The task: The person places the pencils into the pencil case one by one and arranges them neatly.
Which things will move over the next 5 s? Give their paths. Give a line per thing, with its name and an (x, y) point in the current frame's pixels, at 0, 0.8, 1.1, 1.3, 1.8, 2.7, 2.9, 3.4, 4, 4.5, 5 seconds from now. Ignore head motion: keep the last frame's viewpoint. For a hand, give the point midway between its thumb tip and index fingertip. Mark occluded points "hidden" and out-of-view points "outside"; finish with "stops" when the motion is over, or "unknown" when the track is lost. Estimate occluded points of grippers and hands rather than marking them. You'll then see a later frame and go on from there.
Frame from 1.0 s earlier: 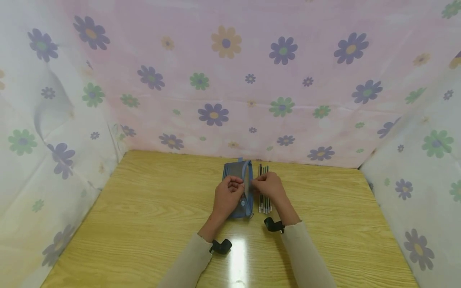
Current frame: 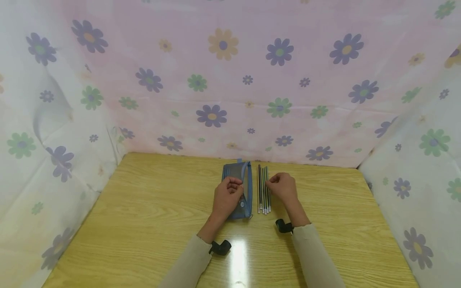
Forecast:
light blue pencil: (268, 189) (268, 189) (270, 188) (270, 188) (270, 189) (271, 189) (269, 189) (264, 191) (255, 191) (252, 190) (250, 190)
right hand: (263, 183) (265, 187) (266, 188) (265, 188) (266, 187) (266, 188) (264, 189) (259, 188) (251, 188) (248, 186) (245, 185)

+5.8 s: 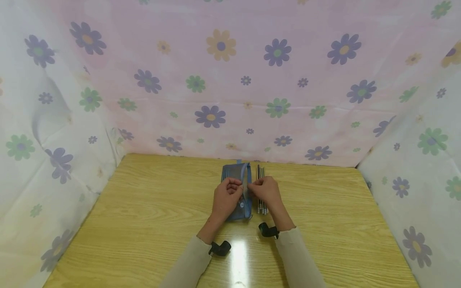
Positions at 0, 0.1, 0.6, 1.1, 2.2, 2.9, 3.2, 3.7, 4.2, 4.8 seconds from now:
right hand: (245, 187) (247, 188) (255, 185) (259, 185) (262, 186) (262, 185) (262, 184) (264, 187) (262, 188) (253, 187)

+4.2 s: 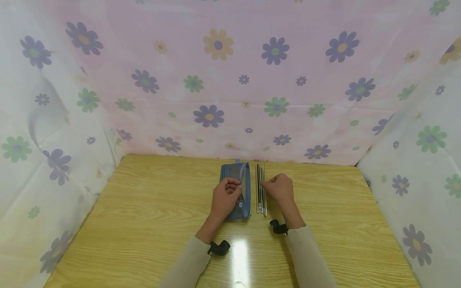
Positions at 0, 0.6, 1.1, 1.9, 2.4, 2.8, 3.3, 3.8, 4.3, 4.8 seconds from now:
yellow pencil: (265, 191) (256, 192) (252, 190) (248, 188) (245, 189) hidden hidden hidden hidden hidden
right hand: (262, 188) (253, 187) (248, 185) (243, 183) (242, 184) (243, 183) (252, 184) (258, 182) stops

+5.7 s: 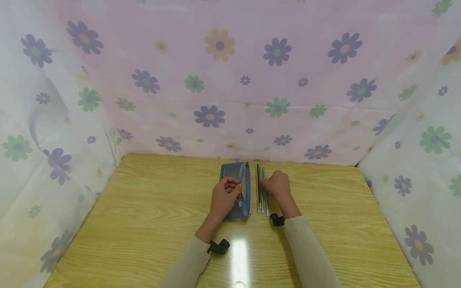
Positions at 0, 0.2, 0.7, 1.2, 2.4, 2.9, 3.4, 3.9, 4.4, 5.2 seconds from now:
teal pencil: (265, 190) (264, 191) (260, 193) (255, 192) (248, 190) (244, 190) hidden hidden hidden hidden
right hand: (261, 184) (260, 186) (257, 187) (252, 185) (242, 181) (241, 180) (241, 181) (249, 181) (254, 181) (257, 184)

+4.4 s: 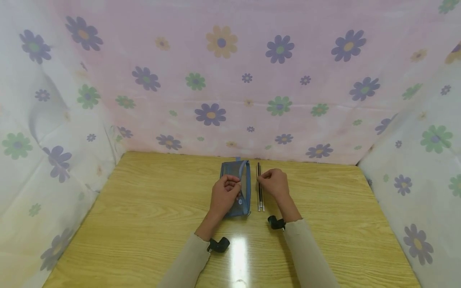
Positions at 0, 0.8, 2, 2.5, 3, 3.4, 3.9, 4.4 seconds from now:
yellow pencil: (262, 187) (262, 187) (264, 187) (264, 189) (265, 192) (264, 194) (259, 193) (253, 191)
right hand: (255, 179) (258, 182) (258, 183) (259, 183) (262, 186) (261, 188) (256, 188) (249, 185)

